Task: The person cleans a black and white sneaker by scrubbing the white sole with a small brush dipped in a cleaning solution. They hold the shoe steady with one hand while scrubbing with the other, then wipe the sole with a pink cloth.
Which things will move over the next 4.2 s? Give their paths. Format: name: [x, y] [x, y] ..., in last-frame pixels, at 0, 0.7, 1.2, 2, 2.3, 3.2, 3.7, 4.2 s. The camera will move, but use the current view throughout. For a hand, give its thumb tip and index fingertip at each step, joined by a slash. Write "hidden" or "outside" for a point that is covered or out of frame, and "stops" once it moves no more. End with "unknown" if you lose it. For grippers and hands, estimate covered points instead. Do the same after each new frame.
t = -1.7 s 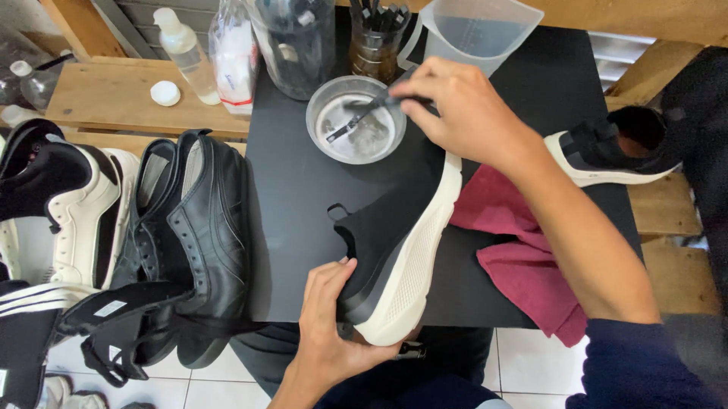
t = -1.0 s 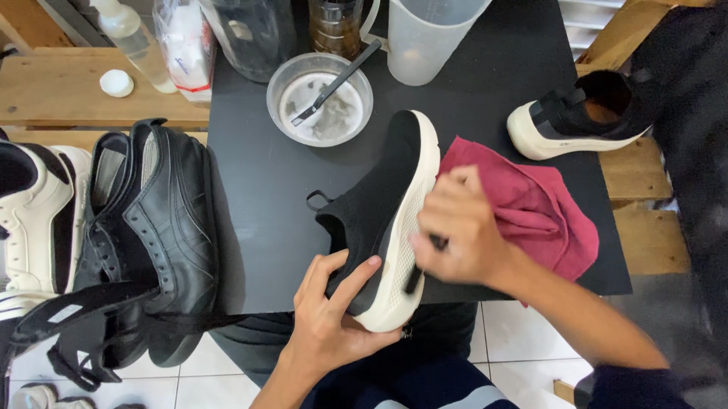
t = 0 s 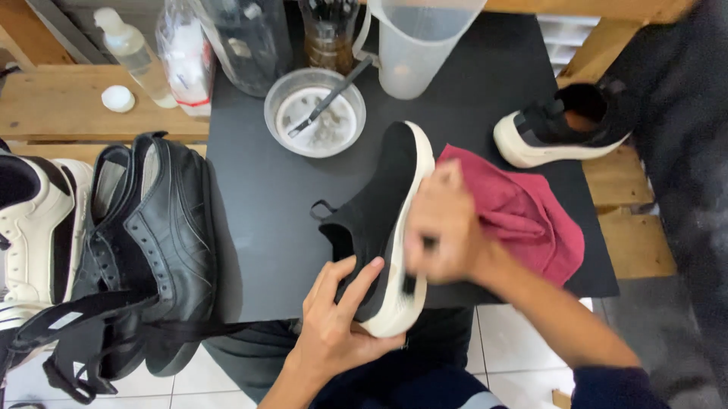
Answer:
black slip-on sneaker with white sole: [382, 227] [389, 225] [390, 226] [391, 216] [389, 198] [399, 187] stops
small black scrubbing toothbrush: [429, 240] [438, 202] [439, 192] [439, 185] [437, 176] [432, 199] [432, 194] [430, 212]
left hand: [413, 321]/[377, 260] [418, 322]/[387, 264] [416, 319]/[389, 263] [415, 320]/[381, 256] [409, 290]/[378, 231] [408, 273]/[386, 221] [409, 271]/[389, 219] [411, 270]/[392, 219]
right hand: [413, 222]/[431, 233] [425, 201]/[433, 213] [428, 193]/[435, 204] [420, 188]/[433, 199] [403, 181]/[432, 187] [411, 178]/[430, 192] [414, 173]/[434, 187] [407, 196]/[427, 208]

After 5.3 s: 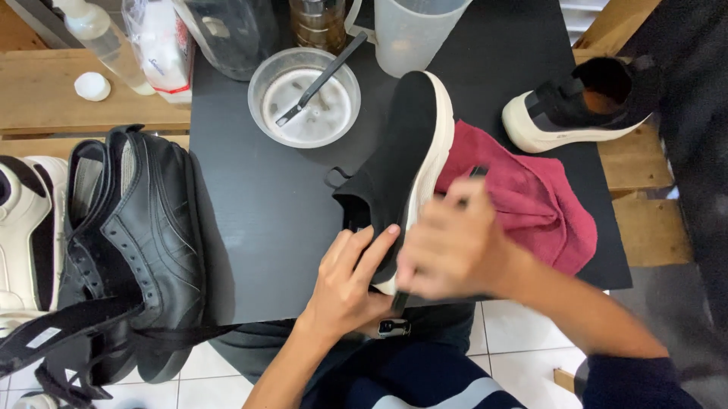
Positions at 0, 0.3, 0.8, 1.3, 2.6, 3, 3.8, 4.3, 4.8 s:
black slip-on sneaker with white sole: [400, 184] [398, 184] [399, 187] [395, 188] [390, 187] [390, 184] [384, 185] stops
small black scrubbing toothbrush: [436, 242] [437, 223] [430, 235] [440, 212] [434, 247] [460, 193] [457, 193] [438, 223] [429, 228]
left hand: [403, 272]/[396, 227] [404, 276]/[388, 229] [402, 277]/[385, 230] [409, 283]/[380, 227] [390, 271]/[377, 223] [402, 280]/[375, 224] [398, 282]/[366, 226] stops
right hand: [396, 247]/[419, 248] [421, 215]/[428, 235] [413, 221]/[424, 243] [436, 179]/[438, 199] [406, 235]/[428, 247] [439, 194]/[448, 214] [439, 184]/[454, 207] [424, 208]/[427, 228] [417, 206]/[430, 224]

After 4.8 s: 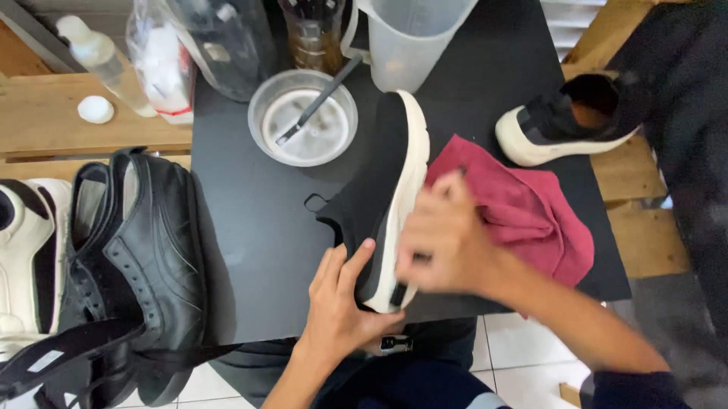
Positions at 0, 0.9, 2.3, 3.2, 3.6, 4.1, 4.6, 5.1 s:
black slip-on sneaker with white sole: [381, 203] [380, 199] [388, 204] [388, 202] [386, 204] [391, 201] [397, 204] [402, 202]
small black scrubbing toothbrush: [428, 243] [458, 175] [460, 184] [472, 172] [459, 183] [460, 180] [469, 206] [480, 211]
left hand: [401, 296]/[367, 243] [398, 293]/[365, 240] [396, 298]/[369, 241] [398, 296]/[372, 242] [394, 298]/[369, 241] [397, 300]/[370, 235] [402, 302]/[373, 235] [414, 296]/[381, 238]
right hand: [415, 221]/[429, 239] [443, 166]/[453, 192] [440, 158]/[454, 189] [456, 150]/[470, 187] [438, 163]/[455, 195] [438, 174]/[444, 202] [436, 202]/[452, 229] [444, 220]/[455, 241]

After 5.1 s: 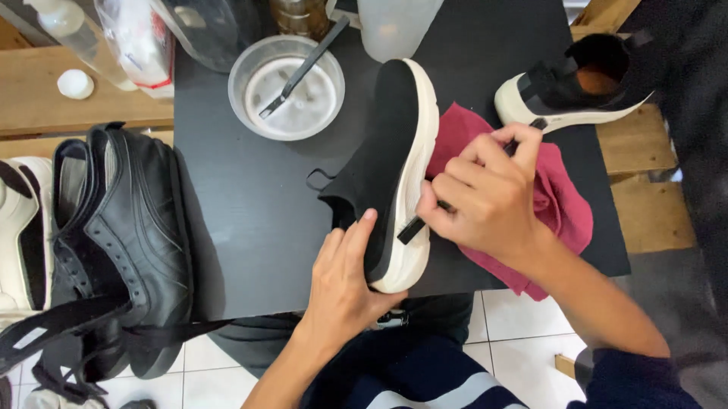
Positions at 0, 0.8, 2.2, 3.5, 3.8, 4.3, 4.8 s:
black slip-on sneaker with white sole: [389, 177] [381, 181] [376, 180] stops
small black scrubbing toothbrush: [468, 185] [457, 197] [419, 237] [429, 189] [447, 153] [448, 142] [456, 144]
left hand: [403, 274]/[366, 215] [392, 278]/[357, 217] [388, 270]/[357, 217] [388, 283]/[344, 214] [383, 282]/[343, 210] stops
right hand: [429, 196]/[440, 218] [426, 190]/[445, 217] [404, 226]/[414, 246] [420, 164]/[432, 190] [419, 134]/[437, 167] [419, 127]/[433, 160] [438, 129]/[447, 167]

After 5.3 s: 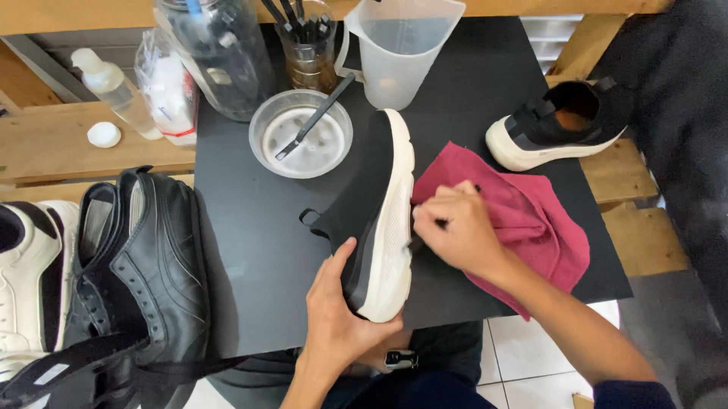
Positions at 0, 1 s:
small black scrubbing toothbrush: [444, 222] [436, 204]

